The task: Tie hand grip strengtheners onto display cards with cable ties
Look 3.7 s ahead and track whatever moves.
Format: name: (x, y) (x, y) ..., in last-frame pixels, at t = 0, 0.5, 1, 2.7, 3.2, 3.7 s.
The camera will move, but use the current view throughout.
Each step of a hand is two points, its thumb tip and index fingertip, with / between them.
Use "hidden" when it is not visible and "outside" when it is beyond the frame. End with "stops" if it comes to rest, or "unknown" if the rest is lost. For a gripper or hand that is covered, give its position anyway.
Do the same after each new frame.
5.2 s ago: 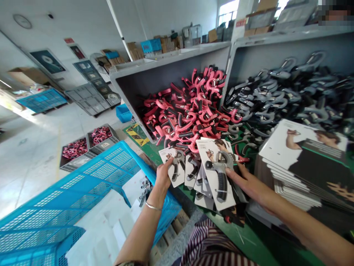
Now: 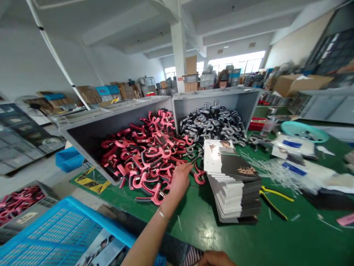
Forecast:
printed display card: (228, 160) (228, 160) (228, 160) hidden (207, 171) (211, 171)
white cable tie: hidden hidden (241, 179) (218, 149) (216, 141) (221, 140)
left hand: (186, 171)/(191, 164) (188, 162)/(188, 162) (234, 173)/(233, 175) unknown

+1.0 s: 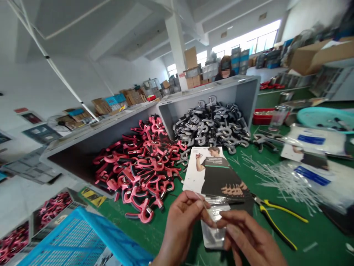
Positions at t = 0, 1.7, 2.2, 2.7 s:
printed display card: (215, 174) hidden (190, 187) (189, 189)
white cable tie: (213, 209) (194, 164) (190, 156) (192, 157)
right hand: (226, 226)/(218, 216) (184, 167)/(185, 170) (180, 161)/(183, 164) (182, 164)/(184, 166)

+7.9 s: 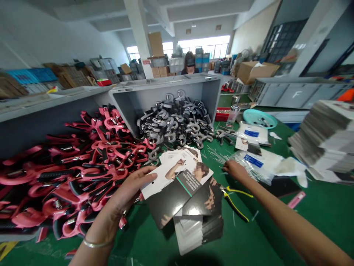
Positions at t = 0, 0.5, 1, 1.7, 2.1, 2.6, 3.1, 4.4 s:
printed display card: (170, 189) (169, 191) (159, 192) (159, 191) (154, 192) (156, 194) (164, 191) (163, 192)
white cable tie: hidden hidden (141, 152) (144, 168) (151, 174) (151, 176) (152, 179) (148, 181)
left hand: (156, 177)/(159, 170) (149, 184)/(153, 178) (144, 182)/(152, 175) (137, 181)/(145, 180) (141, 195)/(139, 188) (143, 200)/(151, 195) (153, 190)/(151, 179) (153, 190)/(151, 179)

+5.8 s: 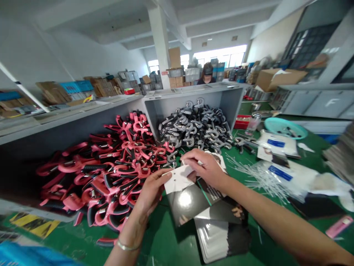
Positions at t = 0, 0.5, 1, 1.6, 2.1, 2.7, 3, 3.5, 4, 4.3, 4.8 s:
printed display card: (194, 191) (218, 196) stops
white cable tie: hidden (199, 169) (199, 169) hidden hidden (212, 180) (214, 175) (212, 177) stops
white cable tie: (183, 174) (227, 208) stops
grey grip strengthener: hidden hidden hidden (209, 163) (213, 188) (212, 191) (211, 190) (210, 190) (209, 190) (210, 190) (209, 187)
right hand: (189, 161)/(184, 163) (232, 160)/(233, 158) (226, 148)/(227, 147) (214, 159)/(205, 157) (228, 196)/(221, 175) (215, 187)/(215, 191) (217, 181)/(219, 186) (214, 185)/(214, 187) (214, 185)/(214, 188) (214, 183)/(214, 187) (215, 178)/(209, 173)

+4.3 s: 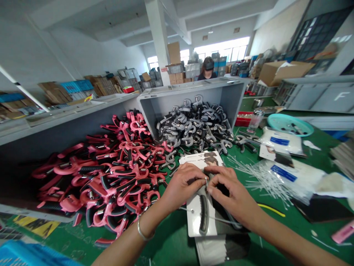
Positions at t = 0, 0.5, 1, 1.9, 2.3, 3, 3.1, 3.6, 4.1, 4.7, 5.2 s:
yellow-handled cutters: (267, 208) (267, 208) (267, 208) (267, 208) (267, 208) (267, 208) (267, 208) (267, 208) (267, 208) (267, 208) (257, 209)
white cable tie: (207, 181) (206, 182) (207, 193) (210, 189) stops
white cable tie: (220, 220) (220, 220) (220, 220) (220, 220) (199, 213) (207, 204) (207, 204) (206, 202) (204, 200) (204, 204) (204, 203)
left hand: (206, 181)/(209, 182) (207, 180)/(208, 185) (238, 251)/(240, 252) (201, 216)/(188, 192) (193, 214)/(193, 207) (201, 202)/(201, 199) (202, 202)/(202, 199) (204, 204)/(204, 203) (202, 199)/(204, 206) (192, 210)/(192, 202) (202, 206)/(207, 194)
right hand: (210, 187)/(210, 191) (211, 181)/(205, 176) (211, 179)/(203, 172) (218, 195)/(210, 192) (213, 209)/(213, 213) (212, 202)/(214, 207) (211, 202)/(215, 207) (209, 202)/(211, 205) (208, 202)/(209, 204) (231, 203)/(229, 206) (257, 214)/(257, 210)

